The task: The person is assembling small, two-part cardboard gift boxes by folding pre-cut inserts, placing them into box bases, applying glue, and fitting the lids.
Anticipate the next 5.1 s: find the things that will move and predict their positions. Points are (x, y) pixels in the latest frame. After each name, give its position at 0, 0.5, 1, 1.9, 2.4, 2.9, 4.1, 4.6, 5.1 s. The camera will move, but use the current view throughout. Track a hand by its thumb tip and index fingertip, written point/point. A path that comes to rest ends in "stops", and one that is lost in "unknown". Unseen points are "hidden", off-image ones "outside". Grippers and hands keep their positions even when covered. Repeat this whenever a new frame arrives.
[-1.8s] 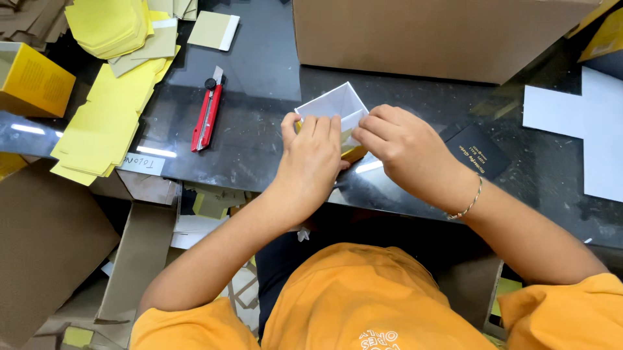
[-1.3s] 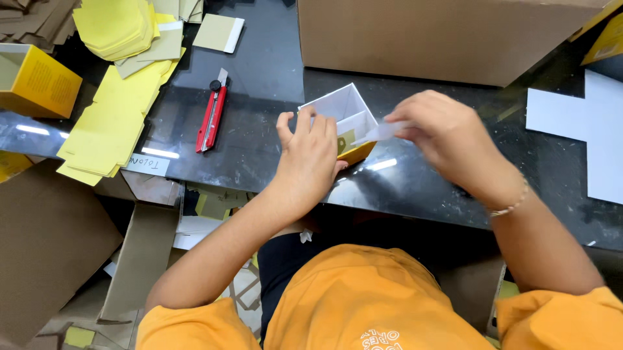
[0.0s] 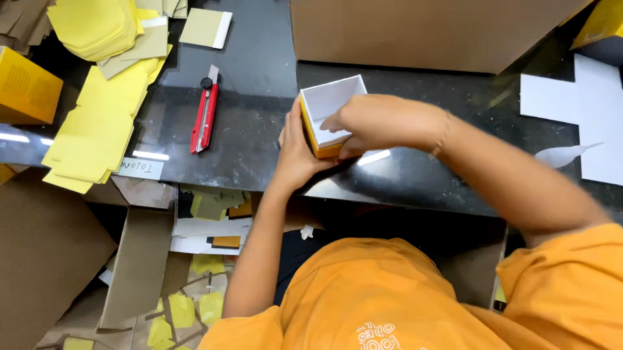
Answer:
yellow box base with white lining: (331, 117) (336, 118) (352, 107) (351, 107) (358, 100) stops
black lid with gold lettering: hidden hidden hidden hidden hidden (177, 8) (331, 231) (361, 252) (362, 260)
left hand: (342, 165)/(298, 94) (356, 171)/(307, 98) (370, 158)/(306, 90) (313, 154)/(291, 121) outside (152, 8)/(157, 18) (314, 222)/(310, 251) (323, 234)/(330, 204) (332, 241)/(338, 226)
right hand: (341, 153)/(333, 127) (346, 166)/(349, 149) (326, 137)/(346, 126) (364, 136)/(353, 129) (383, 149)/(388, 139) (387, 147)/(386, 140) (348, 181)/(332, 209) (348, 217)/(330, 207) (351, 233)/(335, 222)

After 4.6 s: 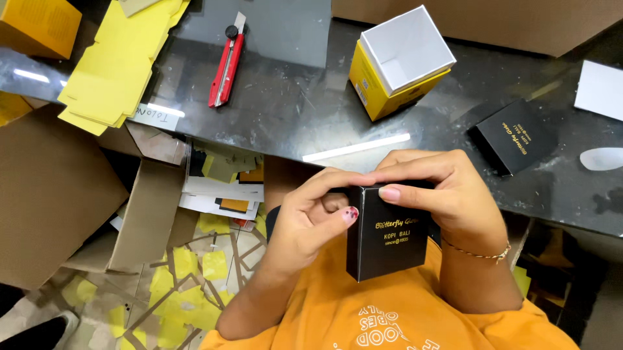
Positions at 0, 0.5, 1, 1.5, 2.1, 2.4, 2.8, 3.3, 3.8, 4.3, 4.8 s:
black lid with gold lettering: (389, 231) (391, 241) (390, 240) (390, 241) (394, 241) (402, 241) stops
left hand: (351, 208)/(362, 177) (360, 216)/(368, 201) (358, 223)/(368, 210) (359, 221)/(368, 214) (363, 219)/(369, 214) (365, 220)/(377, 207) (366, 220)/(376, 211) (369, 222)/(377, 215) (365, 223)/(372, 216) (370, 217)/(376, 207) (370, 218)/(374, 211)
right hand: (381, 193)/(362, 180) (382, 210)/(366, 197) (378, 213)/(365, 200) (378, 215)/(363, 199) (381, 214)/(366, 200) (390, 213)/(375, 197) (389, 217)/(374, 201) (390, 219)/(376, 203) (385, 218)/(371, 203) (390, 212)/(376, 196) (388, 214)/(375, 200)

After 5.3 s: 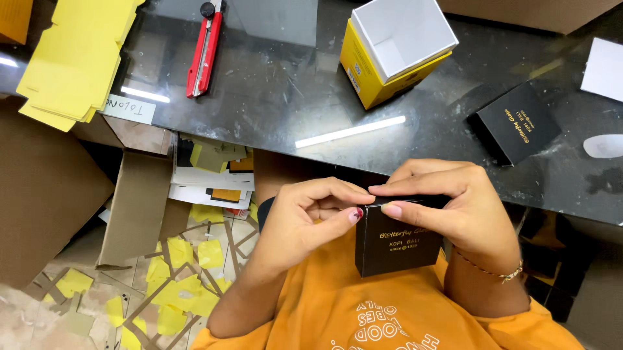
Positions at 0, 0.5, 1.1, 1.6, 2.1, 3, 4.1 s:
black lid with gold lettering: (398, 236) (396, 236) (401, 242) (402, 245) (401, 249) (401, 245) (401, 243)
left hand: (359, 212)/(369, 200) (361, 214)/(368, 204) (359, 209)/(364, 212) (363, 221)/(369, 212) (364, 225)/(366, 219) (362, 224)/(369, 212) (361, 220)/(362, 216)
right hand: (385, 209)/(372, 192) (381, 210)/(369, 194) (384, 215)/(372, 201) (386, 218)/(374, 203) stops

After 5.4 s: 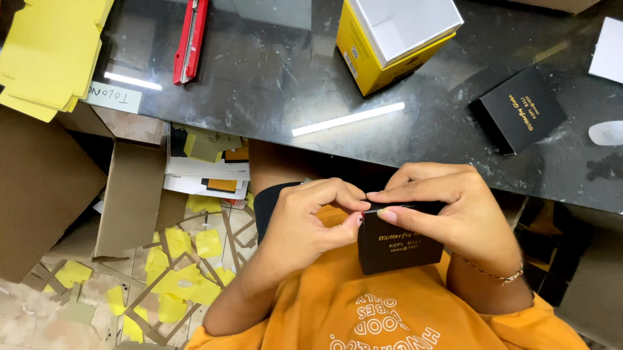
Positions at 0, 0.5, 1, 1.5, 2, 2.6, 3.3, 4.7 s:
yellow box base with white lining: (396, 42) (396, 42) (396, 42) (396, 42) (396, 42) (396, 42) (401, 25) (377, 60)
black lid with gold lettering: (400, 239) (392, 232) (396, 227) (412, 185) (405, 191) (380, 170) outside (393, 26)
left hand: (362, 214)/(363, 212) (378, 204)/(366, 198) (382, 193)/(369, 191) (394, 213)/(385, 147) (380, 195)/(385, 189) (343, 109)/(354, 144) (409, 90)/(341, 2) (408, 90)/(336, 34)
right hand: (381, 212)/(369, 199) (374, 202)/(364, 190) (380, 196)/(371, 181) (430, 160)/(427, 137) (428, 150)/(425, 138) (392, 243)/(371, 166) (507, 16)/outside (391, 82)/outside

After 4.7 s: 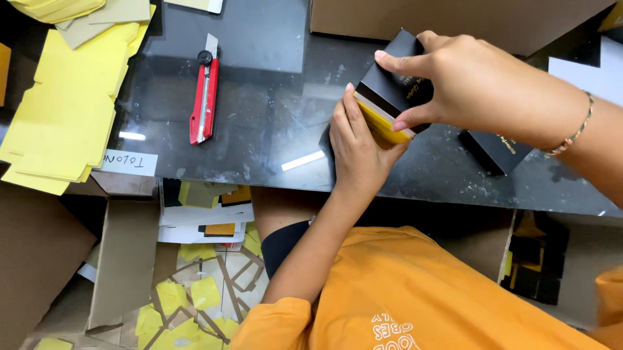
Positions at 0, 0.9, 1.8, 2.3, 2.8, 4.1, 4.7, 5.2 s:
yellow box base with white lining: (387, 109) (389, 110) (398, 114) (394, 103) (387, 96) (381, 92) (385, 108) (400, 114)
black lid with gold lettering: (397, 80) (403, 73) (412, 80) (397, 66) (392, 65) (387, 66) (387, 78) (422, 151)
left hand: (414, 131)/(347, 89) (412, 133)/(350, 83) (422, 131)/(358, 81) (392, 115)/(355, 55) (375, 109)/(381, 73) (391, 106)/(347, 34) (373, 45)/outside (422, 157)/(390, 119)
right hand: (401, 126)/(382, 56) (404, 110)/(377, 48) (419, 139)/(392, 70) (424, 113)/(415, 68) (413, 98)/(410, 69) (408, 69)/(389, 46) (389, 23)/(369, 2) (438, 146)/(404, 109)

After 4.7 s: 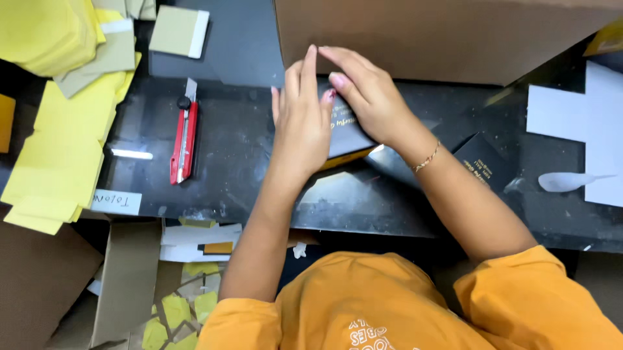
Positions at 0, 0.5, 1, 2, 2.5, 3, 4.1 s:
yellow box base with white lining: (343, 148) (347, 159) (347, 165) (411, 173) outside hidden outside
black lid with gold lettering: (341, 122) (362, 199) (361, 209) (444, 149) outside hidden outside
left hand: (327, 91)/(314, 50) (360, 206)/(338, 164) (360, 222)/(350, 179) (363, 131)/(386, 119) (366, 156)/(362, 130) (331, 158)/(323, 137) (289, 177)/(279, 153)
right hand: (336, 74)/(319, 52) (379, 192)/(356, 152) (369, 229)/(361, 169) (429, 190)/(492, 155) outside unknown

